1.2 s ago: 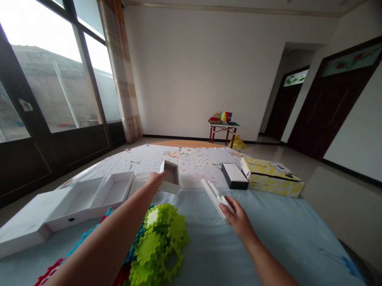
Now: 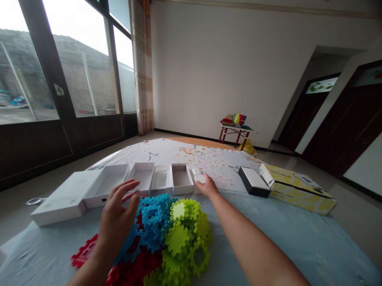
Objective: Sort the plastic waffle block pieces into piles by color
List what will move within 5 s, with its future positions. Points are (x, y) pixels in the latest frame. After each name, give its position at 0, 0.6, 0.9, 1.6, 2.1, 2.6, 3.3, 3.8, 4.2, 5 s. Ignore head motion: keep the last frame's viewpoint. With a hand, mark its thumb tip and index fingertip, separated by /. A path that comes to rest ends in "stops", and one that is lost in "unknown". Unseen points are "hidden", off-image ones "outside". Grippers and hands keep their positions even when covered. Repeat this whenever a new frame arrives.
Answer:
white molded plastic insert: (198, 177) (202, 178) (202, 178) (197, 174) (180, 158) (162, 172) stops
black box: (254, 185) (254, 185) (250, 181) (247, 185) (246, 185) (246, 188) (230, 202) (227, 227) (231, 235) (232, 234)
flat white lid: (255, 178) (255, 178) (253, 176) (250, 180) (250, 180) (249, 182) (232, 193) (229, 211) (232, 221) (236, 203)
left hand: (140, 193)/(140, 185) (175, 221)/(178, 212) (192, 249)/(201, 239) (205, 185)/(202, 177) (178, 170)/(181, 151) (161, 178)/(163, 161) (228, 210)/(217, 190) (221, 213)/(231, 211) (217, 220)/(235, 221) (220, 220)/(229, 219)
right hand: (197, 182)/(203, 175) (247, 182)/(251, 177) (251, 187)/(254, 185) (248, 190)/(254, 185) (248, 190)/(257, 185) (247, 192)/(255, 185) (236, 207)/(243, 191) (244, 240)/(238, 212) (252, 257)/(240, 223) (268, 214)/(252, 208)

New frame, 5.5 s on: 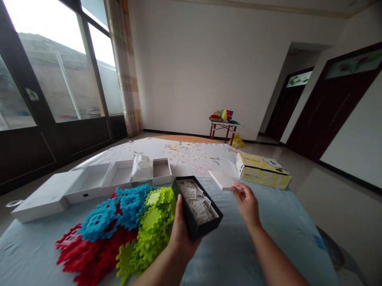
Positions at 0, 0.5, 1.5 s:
black box: (197, 207) (197, 205) (160, 187)
flat white lid: (223, 180) (220, 189) (220, 189)
bunch of white lattice pieces: (198, 203) (198, 201) (154, 205)
left hand: (184, 197)/(199, 196) (182, 196)/(197, 194) (79, 195)/(48, 188)
right hand: (234, 188)/(234, 185) (214, 196)/(202, 201) (163, 190)/(166, 175)

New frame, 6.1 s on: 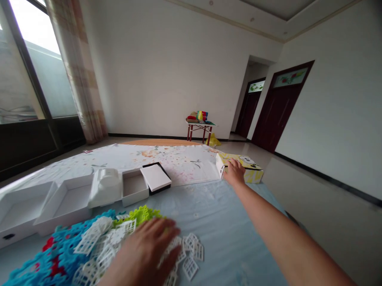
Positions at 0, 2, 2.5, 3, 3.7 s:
yellow and white shoebox: (240, 173) (224, 184) (225, 195) stops
yellow patterned shoebox lid: (239, 162) (229, 169) (222, 177) (257, 155) (255, 169)
right hand: (225, 172)/(226, 163) (231, 189)/(225, 180) (235, 196)/(230, 181) (253, 171)/(252, 162) (254, 183)/(258, 177)

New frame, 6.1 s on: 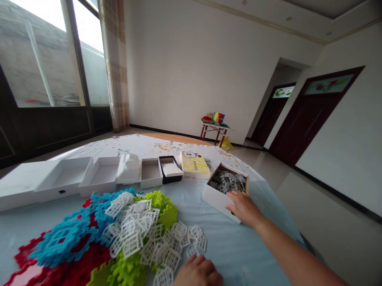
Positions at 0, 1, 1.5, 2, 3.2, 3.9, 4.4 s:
yellow and white shoebox: (226, 191) (231, 219) (225, 232) (221, 222) (219, 209) (137, 195) (114, 193)
medium white open box: (101, 175) (101, 175) (101, 175) (103, 166) stops
bunch of gray waffle blocks: (228, 183) (225, 205) (222, 215) (225, 221) (222, 210) (156, 215) (169, 235)
left hand: outside/(217, 284) (160, 234)/(153, 209) (141, 195)/(138, 185) (109, 177)/(104, 178) (148, 176)/(150, 171) (105, 201)/(113, 196) (115, 195)/(121, 196)
right hand: (227, 206)/(227, 202) (246, 212)/(239, 214) (243, 214)/(241, 218) (243, 215)/(233, 211) (238, 194)/(231, 191) (165, 195)/(168, 164) (171, 212)/(164, 173)

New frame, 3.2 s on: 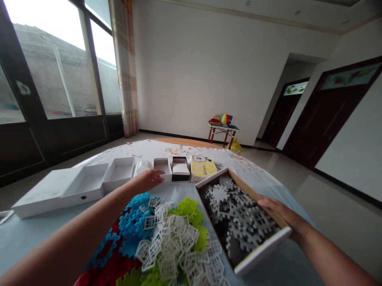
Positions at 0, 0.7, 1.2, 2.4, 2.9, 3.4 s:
yellow and white shoebox: (240, 218) (177, 193) (172, 188) (236, 184) (237, 189) (240, 179)
bunch of gray waffle blocks: (238, 216) (171, 219) (184, 241) stops
left hand: (163, 181)/(164, 176) (125, 206)/(131, 201) (134, 201)/(138, 201) (113, 201)/(124, 199) (114, 201)/(121, 200) (198, 180)/(201, 171)
right hand: (257, 201)/(248, 196) (183, 202)/(183, 170) (189, 219)/(181, 180) (251, 181)/(247, 181) (251, 195)/(250, 196) (254, 189)/(255, 190)

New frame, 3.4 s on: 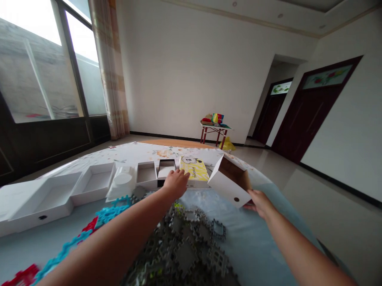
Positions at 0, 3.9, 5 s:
yellow and white shoebox: (231, 181) (196, 165) (196, 165)
yellow patterned shoebox lid: (194, 171) (196, 185) (196, 185)
bunch of gray waffle blocks: (182, 250) (183, 240) (206, 254)
pile of red, blue and green waffle blocks: (84, 237) hidden outside
right hand: (246, 191)/(246, 192) (180, 280)/(178, 226) (226, 230)/(219, 218)

